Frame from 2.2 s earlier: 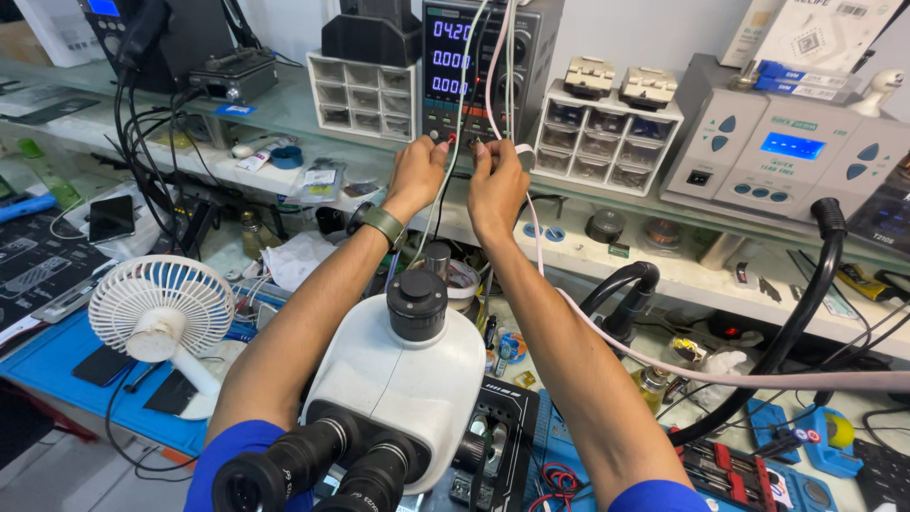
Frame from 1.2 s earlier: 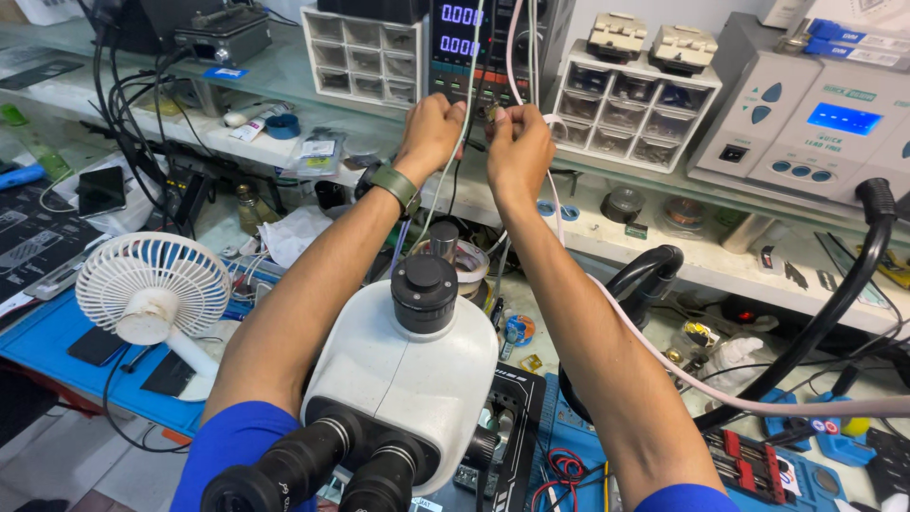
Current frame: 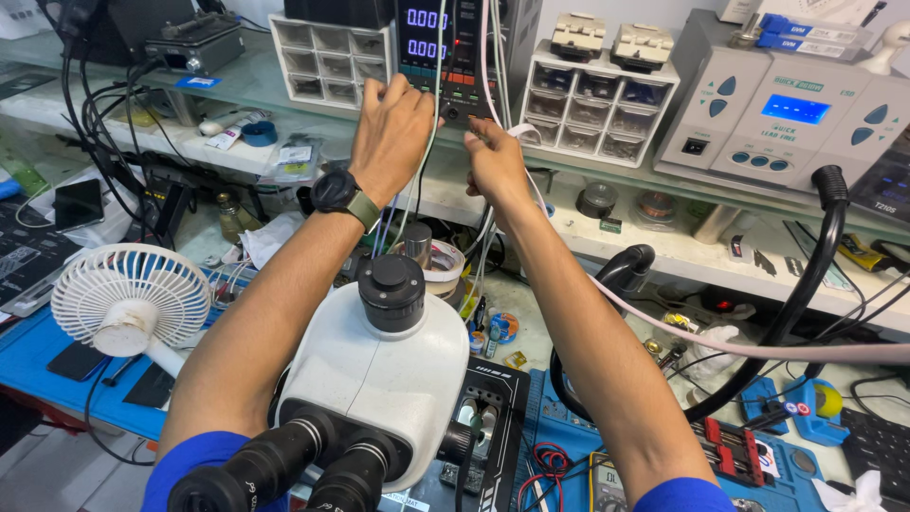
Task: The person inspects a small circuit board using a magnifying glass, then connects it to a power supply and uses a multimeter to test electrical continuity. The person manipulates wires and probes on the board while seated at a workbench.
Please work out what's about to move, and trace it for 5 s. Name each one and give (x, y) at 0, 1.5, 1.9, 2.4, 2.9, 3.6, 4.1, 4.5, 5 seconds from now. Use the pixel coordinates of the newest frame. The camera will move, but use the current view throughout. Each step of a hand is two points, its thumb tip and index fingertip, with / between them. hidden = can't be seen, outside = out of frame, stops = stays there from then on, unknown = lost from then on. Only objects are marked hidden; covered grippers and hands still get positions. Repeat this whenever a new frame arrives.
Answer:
small phone circuit board: hidden (484, 146) (484, 144) (480, 249) (473, 437) (641, 511) outside (646, 488) (603, 483)
blue power cable hub with purple leads: hidden hidden hidden outside (297, 507) (105, 459) hidden outside outside
left hand: (440, 116)/(426, 113) (444, 123)/(447, 107) (438, 125)/(447, 120) (286, 190)/(293, 181) (313, 484)/(277, 462) (113, 391)/(136, 400) outside outside (598, 498)/(605, 479)
right hand: (469, 139)/(469, 122) (468, 150)/(471, 132) (468, 150)/(472, 132) (456, 201)/(451, 179) (468, 455)/(460, 410) outside/(617, 482) outside/(665, 499) (639, 504)/(619, 460) (619, 488)/(605, 472)

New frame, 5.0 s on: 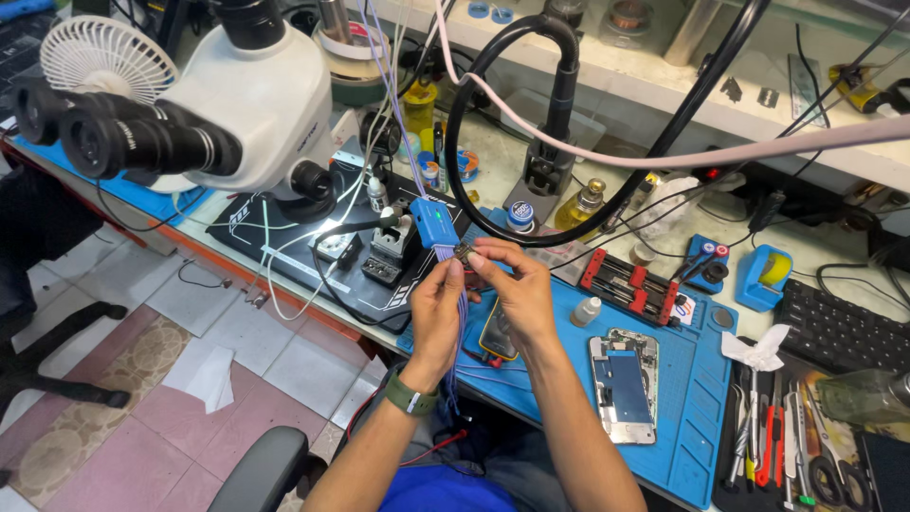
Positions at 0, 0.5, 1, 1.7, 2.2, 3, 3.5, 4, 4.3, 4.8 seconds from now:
small phone circuit board: (468, 257) (459, 224) (458, 233) (419, 183) (407, 187) (443, 152) (415, 154) (411, 133) (416, 133) (418, 97)
blue power cable hub with purple leads: (434, 223) (431, 174) (424, 167) (456, 105) (462, 100) (466, 90) (452, 80) (486, 54) (488, 84) (496, 60)
left hand: (458, 266)/(473, 258) (437, 220)/(453, 216) (446, 224)/(454, 228) (404, 174)/(414, 185) (387, 180)/(408, 187) (422, 145)/(441, 157) (399, 152)/(412, 161) (401, 130)/(414, 146) (394, 131)/(414, 147) (394, 99)/(421, 103)
right hand: (478, 261)/(475, 252) (487, 319)/(472, 309) (515, 337)/(511, 335) (575, 283)/(556, 280) (579, 259)/(567, 241) (520, 306)/(529, 278) (563, 274)/(540, 267) (572, 271)/(554, 255) (577, 276)/(563, 259) (535, 316)/(529, 293)

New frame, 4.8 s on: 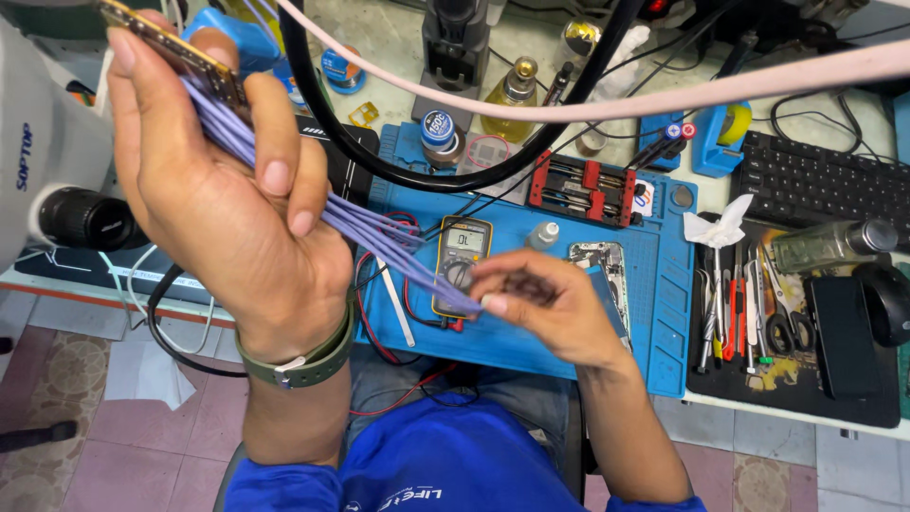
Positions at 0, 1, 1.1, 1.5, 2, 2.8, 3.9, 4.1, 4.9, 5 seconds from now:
small phone circuit board: (173, 50) (164, 30) (160, 31) (138, 38) (173, 55) (227, 408) (447, 310) (446, 308) (444, 285) (443, 283)
blue power cable hub with purple leads: (227, 43) (176, 79) (166, 71) (135, 86) (180, 98) (212, 267) (340, 189) (334, 187) (336, 177) (337, 174)
left hand: (119, 69)/(187, 63) (10, 11)/(113, 46) (27, 22)/(124, 58) (53, 40)/(143, 79) (67, 66)/(137, 78) (208, 396)/(218, 385) (445, 309)/(451, 306) (449, 312)/(453, 302) (442, 288)/(455, 279) (441, 286)/(449, 283)
right hand: (492, 304)/(478, 271) (496, 275)/(483, 273) (504, 275)/(492, 273) (506, 279)/(492, 272) (494, 274)/(475, 274) (488, 354)/(444, 339) (505, 314)/(492, 272) (500, 288)/(480, 267) (498, 264)/(483, 254) (511, 250)/(509, 232)

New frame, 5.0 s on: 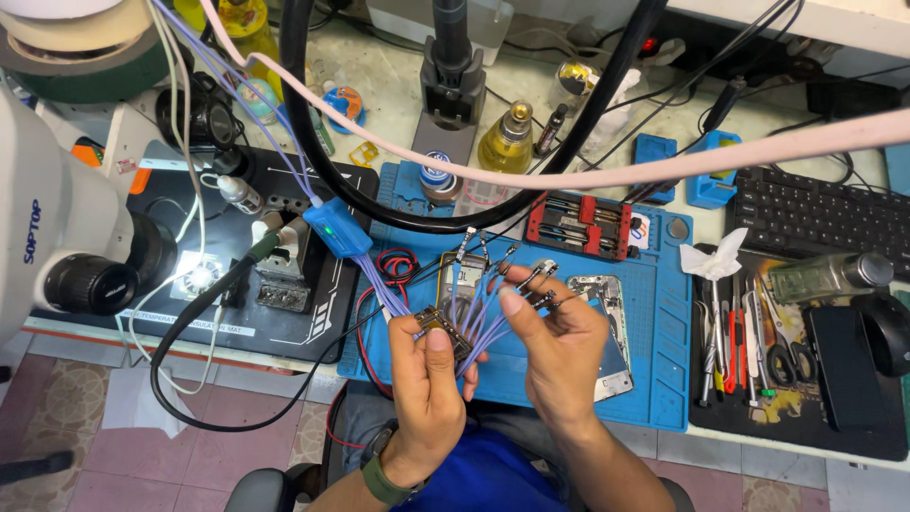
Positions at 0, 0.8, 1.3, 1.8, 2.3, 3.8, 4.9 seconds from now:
small phone circuit board: (442, 331) (394, 409) (333, 484) (381, 398) (512, 271) (490, 286) (433, 308)
blue power cable hub with purple leads: (337, 228) (318, 265) (309, 263) (309, 266) (314, 255) (315, 247) (288, 258)
left hand: (440, 335)/(448, 330) (397, 414)/(387, 400) (341, 479)/(334, 460) (382, 401)/(395, 387) (493, 284)/(513, 245) (487, 305)/(498, 268) (448, 316)/(445, 293)
right hand: (509, 299)/(506, 280) (545, 369)/(542, 364) (550, 364)/(539, 365) (596, 320)/(603, 311) (574, 296)/(581, 276) (568, 313)/(567, 303) (470, 322)/(470, 306)

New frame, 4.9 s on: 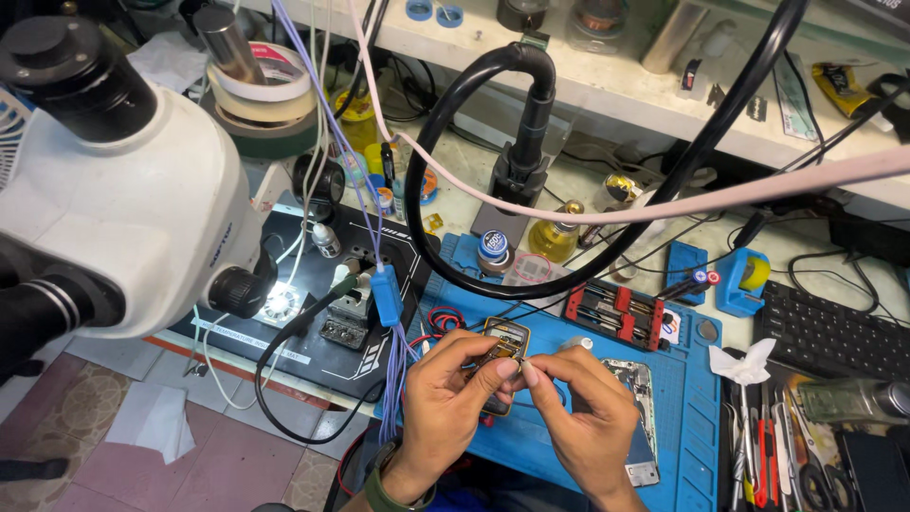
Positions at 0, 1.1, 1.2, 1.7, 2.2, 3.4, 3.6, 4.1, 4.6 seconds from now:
small phone circuit board: (493, 358) (493, 342) (495, 343) (492, 350) (494, 388) (491, 395) (491, 394) (494, 382) (489, 375)
left hand: (507, 368)/(505, 347) (499, 351)/(499, 328) (501, 352)/(503, 332) (501, 360)/(501, 341) (505, 391)/(503, 373) (510, 405)/(506, 385) (511, 404)/(507, 384) (512, 392)/(508, 371) (505, 382)/(504, 370)
right hand: (527, 376)/(529, 361) (518, 355)/(522, 341) (518, 356)/(523, 341) (518, 363)/(522, 348) (514, 389)/(526, 377) (524, 404)/(530, 390) (523, 404)/(529, 390) (526, 391)/(531, 378) (520, 393)/(525, 375)

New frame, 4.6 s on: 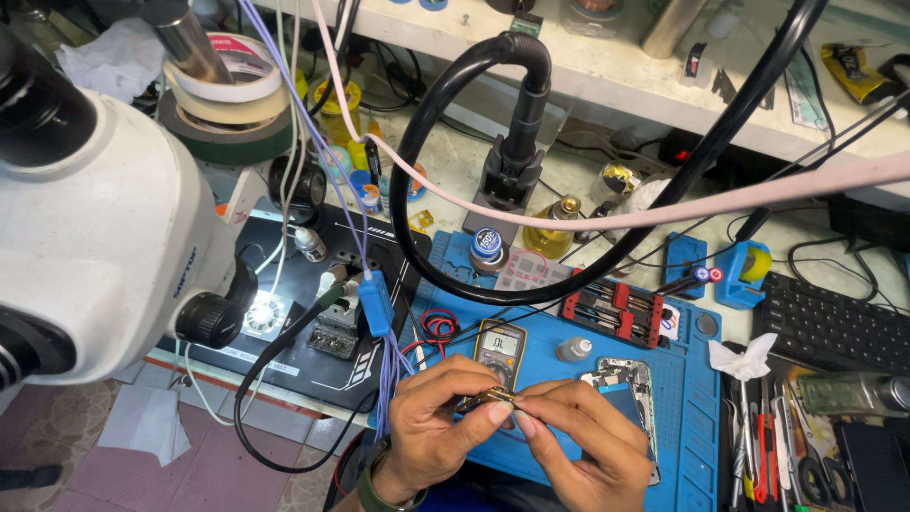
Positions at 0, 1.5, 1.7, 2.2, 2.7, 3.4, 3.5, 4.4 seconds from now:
small phone circuit board: (486, 398) (502, 387) (502, 385) (514, 398) (514, 418) (534, 387) (533, 392) (572, 364)
left hand: (504, 407)/(502, 393) (521, 403)/(523, 382) (522, 401)/(525, 378) (530, 413)/(524, 396) (541, 435)/(535, 415) (554, 418)/(529, 347) (551, 422)/(527, 351) (582, 403)/(552, 337)
right hand: (520, 416)/(524, 397) (535, 413)/(538, 397) (536, 410)/(540, 397) (541, 423)/(546, 399) (548, 422)/(558, 411) (573, 405)/(577, 401) (571, 405)/(574, 398) (606, 386)/(603, 389)

